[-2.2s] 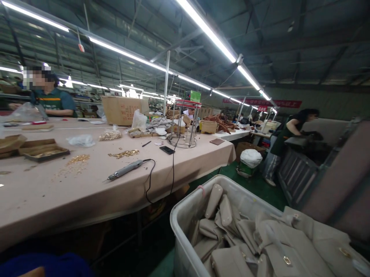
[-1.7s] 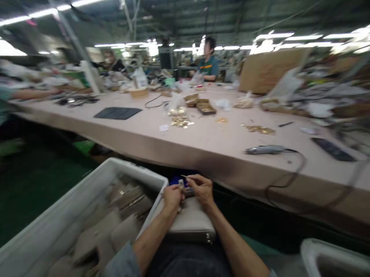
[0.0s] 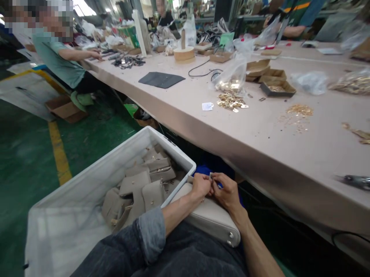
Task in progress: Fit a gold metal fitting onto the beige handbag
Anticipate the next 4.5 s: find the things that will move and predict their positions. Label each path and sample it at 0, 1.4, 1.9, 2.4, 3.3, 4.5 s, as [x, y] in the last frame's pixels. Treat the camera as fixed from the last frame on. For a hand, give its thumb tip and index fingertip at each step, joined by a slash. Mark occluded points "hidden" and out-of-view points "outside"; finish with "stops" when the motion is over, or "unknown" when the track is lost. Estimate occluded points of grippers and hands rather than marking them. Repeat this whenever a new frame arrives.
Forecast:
beige handbag: [209, 218] [213, 209] stops
right hand: [216, 179]/[213, 180] [215, 170]/[215, 171] [215, 171]/[215, 171] stops

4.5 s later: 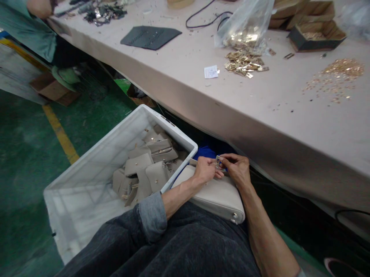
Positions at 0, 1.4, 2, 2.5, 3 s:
beige handbag: [216, 197] [217, 199] [219, 196] [224, 180] [225, 181]
left hand: [216, 164]/[223, 167] [220, 166]/[224, 167] [225, 167]/[225, 171] [224, 162]/[220, 171] [224, 162]/[222, 170]
right hand: [219, 157]/[219, 157] [219, 158]/[218, 156] [221, 159]/[219, 158] [219, 158]/[219, 160] outside

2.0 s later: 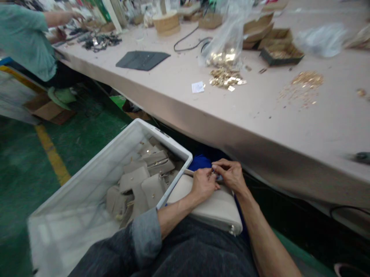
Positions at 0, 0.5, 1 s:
beige handbag: [214, 208] [217, 190] [218, 191]
right hand: [212, 168]/[210, 168] [210, 168]/[211, 170] [343, 147]/[340, 146]

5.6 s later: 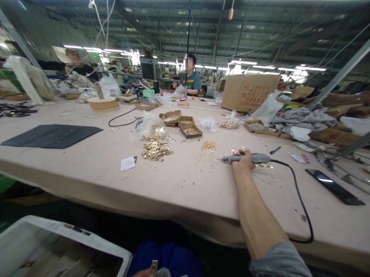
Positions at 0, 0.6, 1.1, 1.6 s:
grey electric screwdriver: [247, 158] [247, 159] [251, 167] outside
right hand: [246, 149]/[247, 154] [246, 150]/[248, 155] [252, 155]/[251, 158] [175, 265]/[179, 270]

